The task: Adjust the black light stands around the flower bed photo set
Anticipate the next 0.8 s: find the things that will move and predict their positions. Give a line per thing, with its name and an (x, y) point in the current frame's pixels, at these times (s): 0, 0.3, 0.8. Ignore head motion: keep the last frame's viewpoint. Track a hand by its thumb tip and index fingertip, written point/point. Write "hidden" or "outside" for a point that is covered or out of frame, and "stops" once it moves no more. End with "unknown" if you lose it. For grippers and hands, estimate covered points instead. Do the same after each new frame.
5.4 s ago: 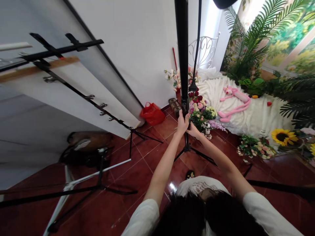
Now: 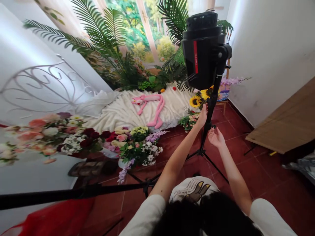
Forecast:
left hand: (205, 101)/(213, 103) (211, 103)/(216, 105) (218, 102)/(214, 109)

